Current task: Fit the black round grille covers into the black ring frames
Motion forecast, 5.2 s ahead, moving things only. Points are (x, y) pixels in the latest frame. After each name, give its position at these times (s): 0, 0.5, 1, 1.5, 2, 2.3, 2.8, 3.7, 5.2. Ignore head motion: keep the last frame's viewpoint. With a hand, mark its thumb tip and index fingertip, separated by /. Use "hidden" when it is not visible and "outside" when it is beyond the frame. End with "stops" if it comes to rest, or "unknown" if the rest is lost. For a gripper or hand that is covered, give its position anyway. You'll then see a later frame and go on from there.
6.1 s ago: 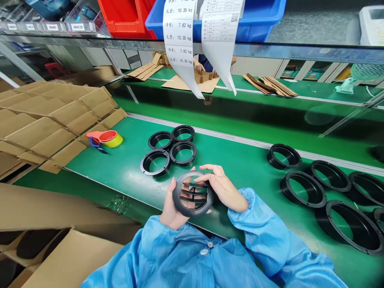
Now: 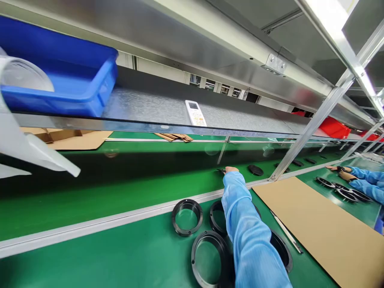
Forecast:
black round grille cover: hidden (102, 272) hidden hidden hidden hidden hidden hidden outside

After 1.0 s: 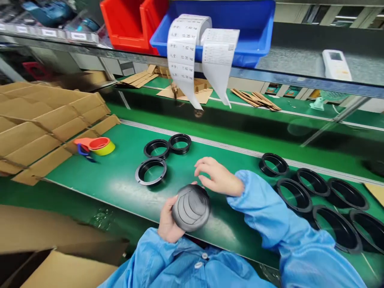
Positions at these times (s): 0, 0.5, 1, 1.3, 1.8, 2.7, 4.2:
black round grille cover: (191, 208) (185, 196) (190, 194) (194, 194) (196, 194) (195, 193) (209, 187)
left hand: (173, 195)/(185, 185) (168, 195)/(172, 177) (165, 190)/(184, 182) (171, 188)/(191, 181) (174, 187)/(198, 182) (174, 187)/(194, 181) (204, 174)/(209, 171)
right hand: (201, 182)/(197, 183) (189, 207)/(195, 174) (202, 200)/(194, 182) (210, 188)/(195, 187) (214, 176)/(199, 186) (212, 175)/(198, 185) (203, 200)/(207, 171)

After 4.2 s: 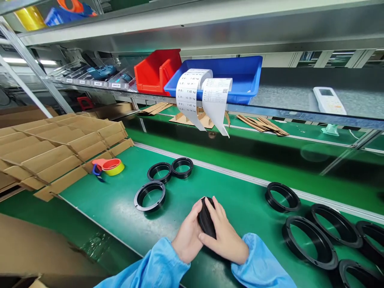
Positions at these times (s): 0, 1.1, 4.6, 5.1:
black ring frame: (182, 167) (205, 214) hidden hidden
left hand: (202, 203)/(208, 200) (203, 221)/(199, 207) unknown
right hand: (200, 235)/(207, 200) (203, 244)/(211, 198) unknown

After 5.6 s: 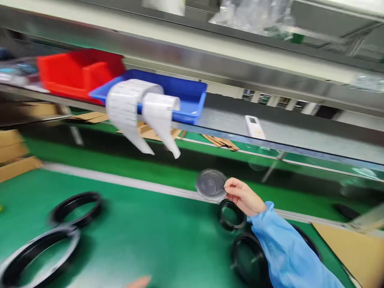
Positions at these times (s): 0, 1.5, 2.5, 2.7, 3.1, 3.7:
black round grille cover: (212, 185) outside outside outside outside outside
black ring frame: (37, 258) (37, 258) (37, 258) (37, 258) outside outside
left hand: (167, 272)/(165, 232) outside/(98, 284) outside outside outside/(58, 281) outside
right hand: (225, 189)/(226, 188) outside outside outside outside/(116, 262) outside/(121, 250)

